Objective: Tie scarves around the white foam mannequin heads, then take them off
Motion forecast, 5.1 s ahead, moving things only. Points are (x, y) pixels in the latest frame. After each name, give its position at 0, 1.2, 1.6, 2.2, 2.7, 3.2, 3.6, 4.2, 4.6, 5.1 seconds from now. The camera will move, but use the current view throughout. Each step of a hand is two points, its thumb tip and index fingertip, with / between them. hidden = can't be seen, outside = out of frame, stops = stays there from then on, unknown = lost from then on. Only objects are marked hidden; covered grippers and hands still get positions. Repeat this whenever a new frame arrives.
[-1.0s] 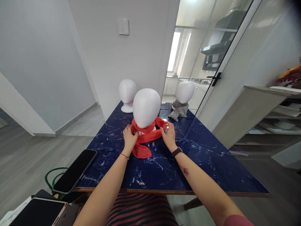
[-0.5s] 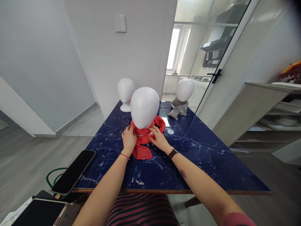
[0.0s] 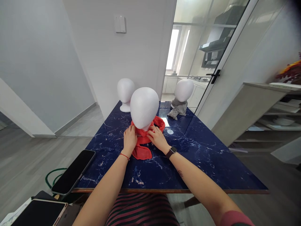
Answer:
white foam mannequin head: (144, 109) (144, 109) (144, 109) (144, 109) (144, 109) (144, 109) (144, 109) (145, 110) (149, 110) (170, 106)
coral red scarf: (143, 140) (142, 141) (144, 141) (143, 140) (142, 141) (142, 141) (144, 142) (145, 144) (146, 145) (148, 133)
left hand: (134, 133)/(137, 127) (130, 133)/(133, 131) (136, 132)/(138, 132) (132, 131)/(136, 127) (131, 130)/(134, 130) (129, 125)/(130, 127) (130, 127)/(131, 127) (135, 134)/(140, 131) (138, 136)/(144, 132) (144, 136)/(145, 136)
right hand: (148, 135)/(147, 135) (151, 131)/(151, 134) (151, 132)/(150, 134) (149, 133)/(150, 135) (150, 130)/(150, 133) (150, 132)/(149, 135) (151, 131)/(150, 129) (140, 132)/(151, 122) (144, 129)/(149, 123) (157, 122)/(160, 117)

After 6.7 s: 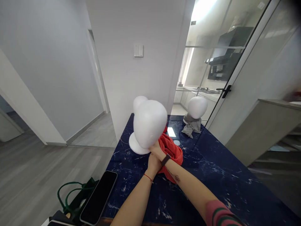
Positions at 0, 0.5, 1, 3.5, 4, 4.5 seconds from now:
coral red scarf: (171, 154) (169, 151) (171, 153) outside outside (173, 217)

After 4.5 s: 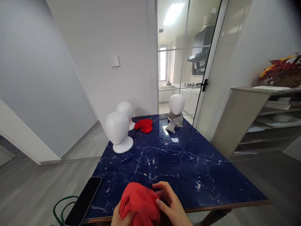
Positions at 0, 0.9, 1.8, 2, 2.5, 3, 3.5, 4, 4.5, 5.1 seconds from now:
coral red scarf: (140, 204) (147, 175) (156, 157) (156, 157) (153, 150) (152, 145) (153, 143) (153, 143) (153, 143) (143, 145)
white foam mannequin head: (176, 105) (176, 105) (176, 105) (176, 105) (176, 105) (176, 105) (176, 105) (177, 106) (179, 110) (168, 145)
grey scarf: (175, 121) (175, 121) (175, 121) (175, 121) (175, 121) (175, 121) (175, 121) (175, 124) (176, 126) (170, 180)
left hand: (136, 203)/(133, 195) (139, 181)/(138, 166) (149, 151)/(147, 145) (151, 158)/(147, 147) (146, 150)/(144, 145) (152, 159)/(147, 144) (149, 156)/(149, 148) (151, 155)/(150, 147) (150, 155)/(149, 147) (148, 160)/(152, 152)
right hand: (157, 200)/(156, 187) (175, 171)/(175, 173) (166, 172)/(165, 175) (166, 172)/(165, 175) (162, 174)/(164, 160) (160, 152)/(157, 145) (172, 129)/(174, 126) (177, 118)/(180, 116) (181, 121)/(182, 122) (177, 170)/(173, 167)

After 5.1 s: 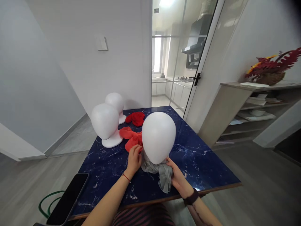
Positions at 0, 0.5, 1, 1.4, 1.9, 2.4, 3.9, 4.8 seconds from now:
coral red scarf: (133, 139) (126, 131) stops
white foam mannequin head: (159, 139) (146, 126) (144, 128) stops
grey scarf: (159, 171) (148, 155) (149, 155) (147, 151) (148, 153) (146, 149) (144, 154) (143, 157)
left hand: (139, 154)/(142, 146) (141, 156)/(142, 144) (143, 154)/(143, 150) (138, 151)/(138, 150) (144, 156)/(143, 155) (135, 148)/(134, 151) (123, 152)/(129, 142) (127, 152)/(129, 142)
right hand: (166, 162)/(163, 160) (148, 149)/(146, 146) (151, 146)/(149, 144) (157, 139)/(157, 135) (151, 144)/(152, 137) (160, 140)/(164, 133) (165, 138)/(163, 134) (160, 142)/(159, 133)

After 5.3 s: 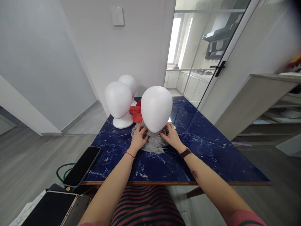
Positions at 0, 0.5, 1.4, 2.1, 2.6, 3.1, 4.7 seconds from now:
white foam mannequin head: (156, 110) (156, 110) (156, 110) (156, 110) (156, 110) (156, 110) (165, 109)
left hand: (147, 135)/(149, 130) (145, 133)/(149, 130) (152, 135)/(149, 134) (151, 136)/(148, 134) (154, 136)/(154, 138) (154, 137)/(154, 135) (146, 134)/(145, 122)
right hand: (162, 132)/(163, 126) (157, 137)/(156, 134) (157, 139)/(157, 137) (153, 143)/(151, 134) (158, 141)/(151, 133) (156, 144)/(153, 141) (157, 127)/(160, 123)

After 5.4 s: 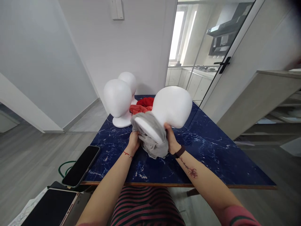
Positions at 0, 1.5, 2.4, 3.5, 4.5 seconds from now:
left hand: (142, 129)/(142, 128) (142, 132)/(143, 130) (138, 125)/(139, 121) (141, 129)/(140, 127) (138, 124)/(141, 123)
right hand: (163, 124)/(158, 122) (156, 129)/(162, 122) (160, 126)/(164, 119) (159, 128)/(162, 122) (159, 129)/(163, 122)

